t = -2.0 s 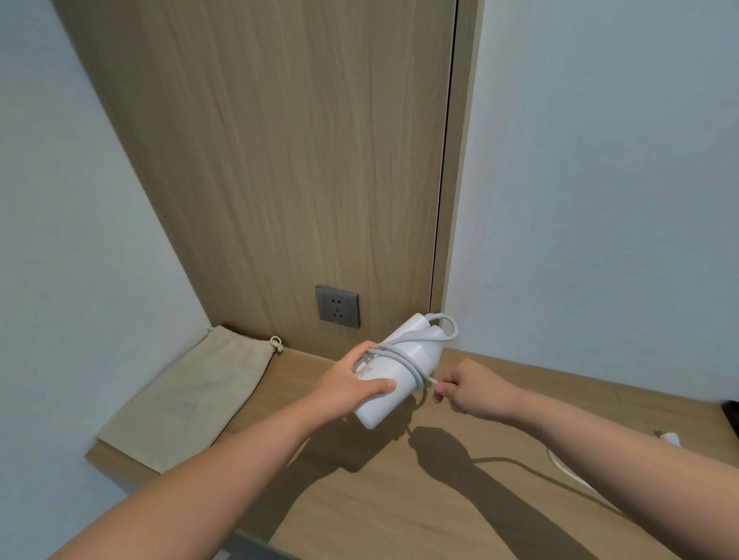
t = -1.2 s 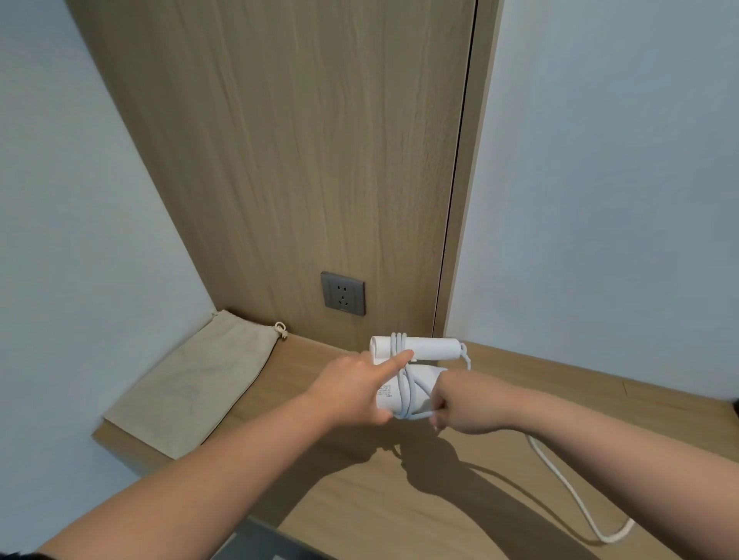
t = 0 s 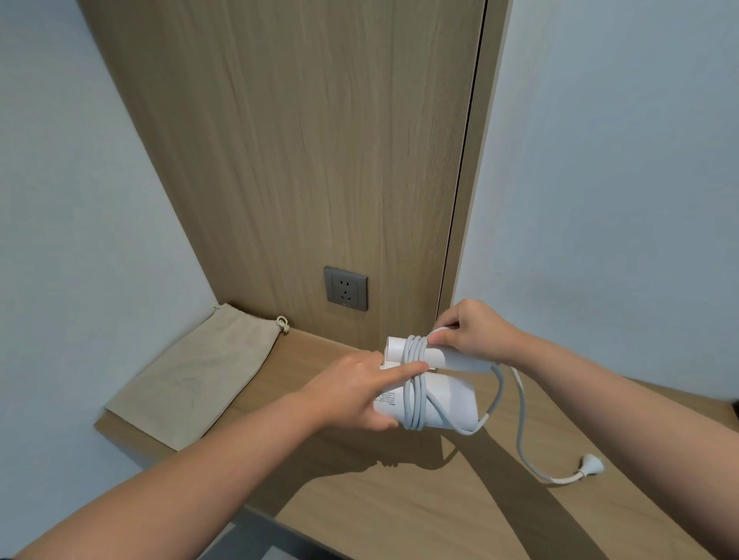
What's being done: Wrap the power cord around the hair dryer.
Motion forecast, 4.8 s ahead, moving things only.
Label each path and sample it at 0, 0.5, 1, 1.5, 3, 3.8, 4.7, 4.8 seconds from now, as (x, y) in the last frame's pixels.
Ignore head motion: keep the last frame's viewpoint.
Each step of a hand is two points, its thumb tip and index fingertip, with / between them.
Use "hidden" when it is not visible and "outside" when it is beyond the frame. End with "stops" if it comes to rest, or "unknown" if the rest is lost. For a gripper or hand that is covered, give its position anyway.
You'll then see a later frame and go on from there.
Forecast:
white hair dryer with cord: (430, 389) (441, 395) (434, 392) (410, 352) (392, 371) (405, 382) (425, 384) (424, 387)
left hand: (396, 410)/(425, 355) (402, 423)/(428, 361) (397, 421)/(420, 356) (389, 385)/(391, 322) (369, 391)/(388, 337) (393, 406)/(393, 342) (412, 402)/(413, 336) (412, 406)/(415, 342)
right hand: (425, 339)/(435, 347) (439, 344)/(414, 343) (428, 337)/(424, 343) (477, 362)/(472, 374) (436, 366)/(441, 371) (449, 314)/(451, 320) (440, 351)/(446, 353) (446, 350)/(443, 361)

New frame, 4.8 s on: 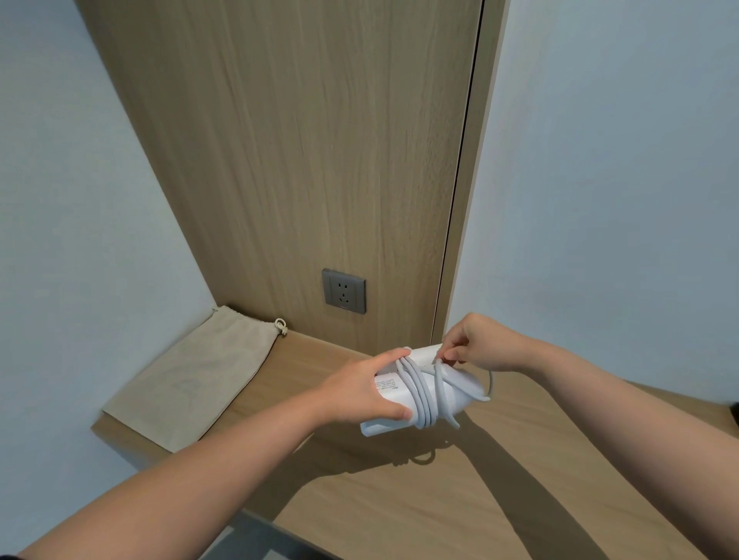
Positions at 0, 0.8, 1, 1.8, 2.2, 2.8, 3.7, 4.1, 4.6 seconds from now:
white hair dryer with cord: (421, 390) (403, 385) (403, 386) (397, 390) (389, 369) (393, 367) (406, 399) (397, 391) (403, 369)
left hand: (409, 409)/(412, 345) (395, 394)/(397, 342) (398, 393)/(397, 338) (398, 397)/(393, 347) (372, 373)/(379, 351) (376, 365)/(384, 353) (402, 414)/(397, 354) (392, 394)/(380, 354) (403, 402)/(387, 332)
right hand: (443, 354)/(441, 364) (428, 393)/(406, 351) (413, 391)/(409, 339) (406, 363)/(402, 345) (455, 356)/(454, 383) (445, 381)/(464, 381) (417, 408)/(404, 352) (431, 386)/(429, 368) (441, 362)/(433, 392)

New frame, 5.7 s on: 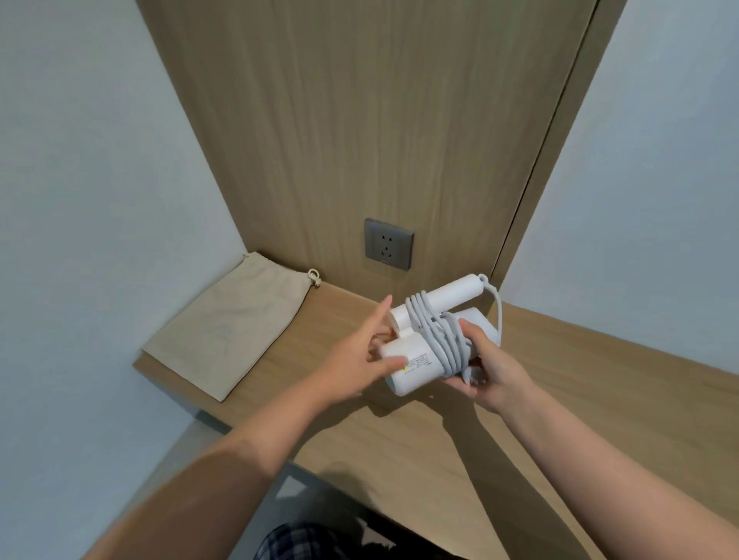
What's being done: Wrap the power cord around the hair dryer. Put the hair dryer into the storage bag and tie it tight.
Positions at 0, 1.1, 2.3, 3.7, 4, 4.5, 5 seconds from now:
white hair dryer with cord: (436, 337) (421, 362) (453, 390) (444, 362) (438, 358) (444, 360) (437, 366)
beige drawstring storage bag: (231, 323) (268, 352) (331, 354) (348, 350) stops
left hand: (408, 358)/(388, 294) (318, 369)/(313, 340) (398, 360)/(402, 366) (426, 384)/(409, 393) (411, 384)/(405, 387) (423, 374)/(409, 388) (411, 393)/(398, 400)
right hand: (452, 326)/(453, 339) (428, 348)/(436, 363) (470, 371)/(465, 389) (439, 353)/(436, 364) (440, 371)/(429, 375) (448, 401)/(441, 390) (420, 405)/(414, 396)

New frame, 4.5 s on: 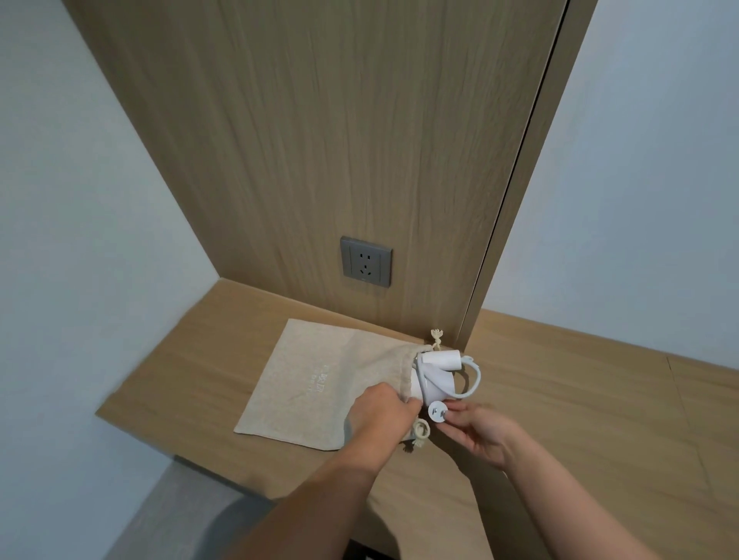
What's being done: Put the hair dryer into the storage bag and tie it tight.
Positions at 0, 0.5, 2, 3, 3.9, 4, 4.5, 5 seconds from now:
white hair dryer with cord: (434, 379) (428, 386) (422, 387) hidden (412, 362) (414, 353) hidden hidden
beige drawstring storage bag: (329, 383) (332, 384) (330, 372) (327, 373) (410, 365) (411, 355) (443, 346) (456, 347)
left hand: (414, 397)/(401, 412) (404, 419)/(391, 430) (415, 366)/(402, 350) (407, 380)/(397, 366) (361, 335)/(344, 352) (362, 317)/(352, 344) (357, 260)/(361, 262) (370, 247)/(379, 249)
right hand: (443, 422)/(434, 411) (414, 430)/(407, 421) (425, 411)/(420, 384) (443, 365)/(435, 345) (486, 326)/(472, 333) (492, 309)/(480, 320) (517, 248)/(511, 257) (541, 282)/(558, 290)

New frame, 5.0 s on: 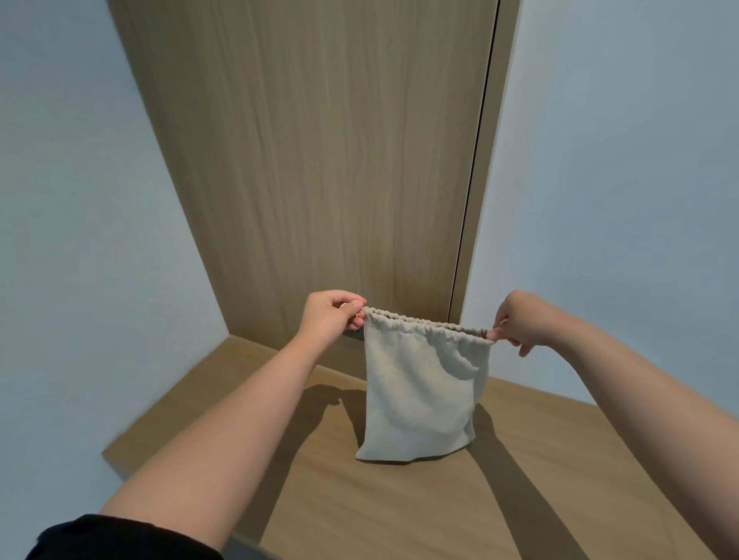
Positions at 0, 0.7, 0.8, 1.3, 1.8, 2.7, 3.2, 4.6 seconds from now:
beige drawstring storage bag: (421, 389) (403, 379) (398, 384) (404, 390) (409, 390) (405, 379) (406, 386) (416, 400)
left hand: (355, 305)/(362, 307) (308, 318)/(318, 321) (337, 301)/(341, 299) (402, 339)/(406, 342) (411, 341)/(406, 329) (369, 317)/(378, 323) (340, 306)/(352, 312) (408, 396)/(409, 375)
right hand: (488, 337)/(503, 344) (485, 270)/(481, 275) (463, 265)/(458, 274) (479, 288)/(465, 299) (439, 316)/(434, 333) (442, 312)/(429, 327) (489, 310)/(477, 316) (422, 345)/(407, 340)

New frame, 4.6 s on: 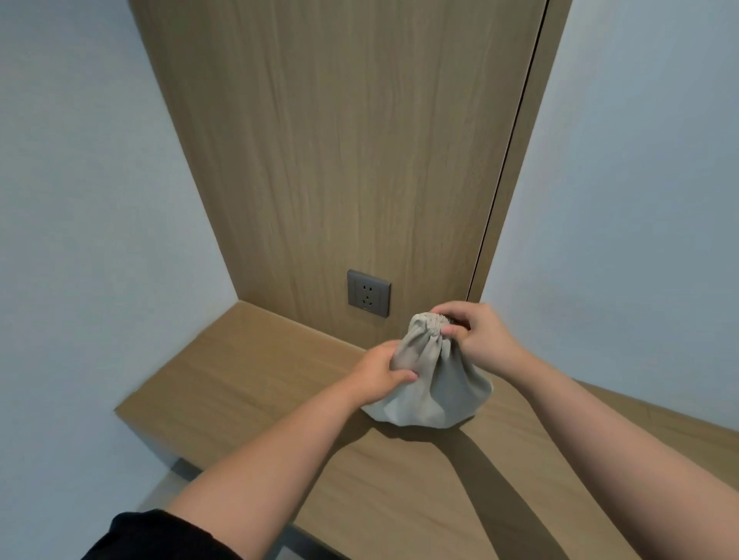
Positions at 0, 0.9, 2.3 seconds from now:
beige drawstring storage bag: (430, 379) (254, 372) (214, 348)
left hand: (420, 374)/(423, 353) (296, 371)/(300, 350) (231, 348)/(224, 318)
right hand: (439, 324)/(423, 318) (331, 340)/(323, 335) (261, 324)/(258, 320)

